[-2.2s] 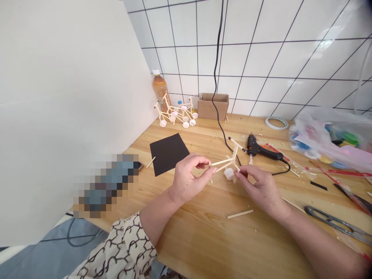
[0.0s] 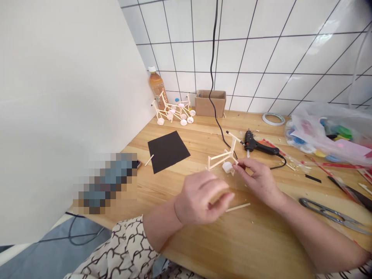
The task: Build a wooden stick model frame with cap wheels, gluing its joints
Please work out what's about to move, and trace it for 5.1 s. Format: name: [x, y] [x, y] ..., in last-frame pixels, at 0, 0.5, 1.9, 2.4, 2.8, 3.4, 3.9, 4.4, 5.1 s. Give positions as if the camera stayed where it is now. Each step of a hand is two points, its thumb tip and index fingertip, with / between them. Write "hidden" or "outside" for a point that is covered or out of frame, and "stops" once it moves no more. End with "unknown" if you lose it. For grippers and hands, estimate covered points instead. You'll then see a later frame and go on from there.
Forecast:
wooden stick model frame: [226, 155] [225, 157] [230, 157] [229, 157] [226, 156] [229, 160] [232, 164] stops
short wooden stick: [238, 207] [244, 209] [204, 166] [188, 157] [226, 216] [233, 213] [227, 198] [224, 200] [222, 190]
left hand: [230, 194]/[229, 191] [238, 211]/[234, 211] [203, 164]/[207, 170] [190, 157]/[191, 158] [225, 217]/[232, 223] [230, 212]/[236, 217] [222, 199]/[226, 203] [223, 200]/[229, 203] [217, 191]/[218, 199]
right hand: [235, 165]/[235, 171] [234, 166]/[235, 172] [237, 167]/[237, 171] [237, 167]/[236, 170] [232, 165]/[233, 171] [231, 166]/[238, 176] [236, 180]/[244, 191] [232, 205]/[228, 208] [240, 181]/[253, 199]

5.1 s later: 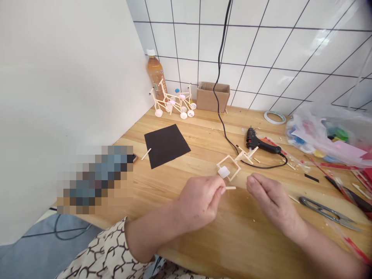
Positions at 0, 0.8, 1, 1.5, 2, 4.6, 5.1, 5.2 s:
short wooden stick: [227, 188] [218, 172] [217, 170] [230, 160] [232, 156] [244, 188] [242, 181] [241, 180]
left hand: [222, 189]/[223, 198] [216, 174]/[220, 179] [216, 173]/[218, 177] [238, 168]/[239, 159] [244, 165]/[245, 159] [233, 184]/[237, 180] [232, 178]/[232, 177] [230, 178]/[231, 175]
right hand: [246, 180]/[259, 198] [318, 194]/[314, 207] [275, 180]/[275, 184] [240, 169]/[237, 162] [242, 168]/[243, 176] unknown

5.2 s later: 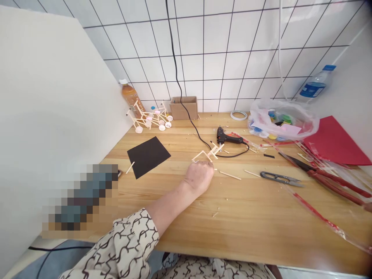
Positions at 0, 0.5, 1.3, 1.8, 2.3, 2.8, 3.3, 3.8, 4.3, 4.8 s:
short wooden stick: [214, 170] [210, 172] [206, 169] [209, 171] [209, 175] [211, 178] [207, 172] [209, 173] [207, 171] [206, 171]
short wooden stick: [230, 175] [230, 175] [223, 173] [222, 176] [218, 173] [218, 176] [221, 177] stops
left hand: [205, 170]/[207, 169] [216, 172]/[209, 183] [213, 170]/[205, 180] [216, 173]/[215, 181] [220, 181]/[214, 182] [218, 180]/[211, 187] [219, 179]/[213, 188] [219, 178]/[212, 188] [219, 176]/[210, 186] [217, 178]/[209, 187]

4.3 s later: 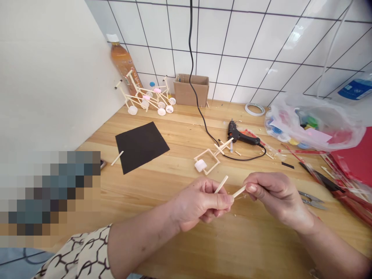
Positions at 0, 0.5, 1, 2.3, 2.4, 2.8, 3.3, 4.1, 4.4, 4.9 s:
short wooden stick: [221, 185] [221, 185] [210, 177] [218, 192] [218, 192] [213, 186] [213, 184] [215, 188] [216, 189] [215, 186]
short wooden stick: [239, 192] [239, 193] [231, 181] [231, 189] [232, 189] [233, 186] [232, 185] [233, 187] [232, 187] [236, 189]
left hand: [241, 200]/[223, 208] [239, 203]/[222, 210] [234, 191]/[218, 198] [233, 201]/[219, 206] [233, 201]/[221, 207] [232, 196]/[221, 205] [231, 194]/[220, 204] [232, 197]/[221, 208] [231, 196]/[220, 208] [236, 197]/[226, 209]
right hand: [246, 185]/[252, 200] [248, 186]/[252, 198] [242, 180]/[240, 180] [242, 184]/[234, 184] [243, 184]/[235, 185] [256, 172]/[255, 181] [239, 181]/[234, 181] [240, 184]/[237, 184] [240, 186]/[235, 187] [241, 183]/[241, 190]

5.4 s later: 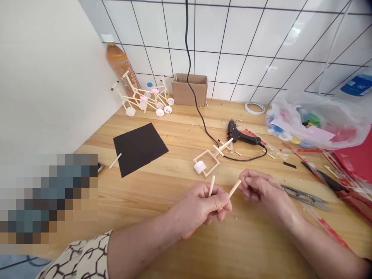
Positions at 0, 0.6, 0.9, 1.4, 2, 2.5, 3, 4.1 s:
short wooden stick: [212, 186] [213, 191] [218, 200] [213, 187] [211, 185] [218, 198] [213, 185] [214, 188]
left hand: [235, 194]/[226, 213] [228, 194]/[221, 209] [227, 199]/[215, 212] [235, 197]/[226, 214] [229, 191]/[224, 205] [229, 199]/[216, 212] [233, 196]/[223, 213] [230, 195]/[223, 211]
right hand: [243, 179]/[247, 192] [237, 185]/[234, 186] [236, 187]/[239, 194] [244, 186]/[246, 192] [238, 185]/[234, 183] [238, 187]/[240, 191] [245, 188]/[248, 192] [238, 184]/[239, 189]

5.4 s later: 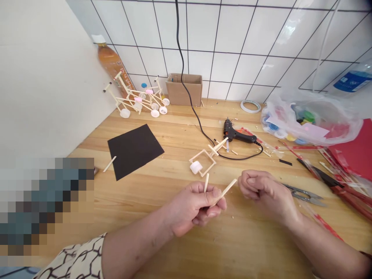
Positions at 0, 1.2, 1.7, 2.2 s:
short wooden stick: [206, 184] [199, 170] [193, 166] [195, 167]
short wooden stick: [227, 190] [196, 174] [189, 176] [191, 177]
left hand: [226, 191]/[221, 209] [217, 180]/[213, 184] [206, 164]/[213, 183] [208, 165]/[213, 184]
right hand: [246, 179]/[260, 194] [253, 178]/[259, 197] [236, 186]/[232, 189] [231, 193]/[235, 201]

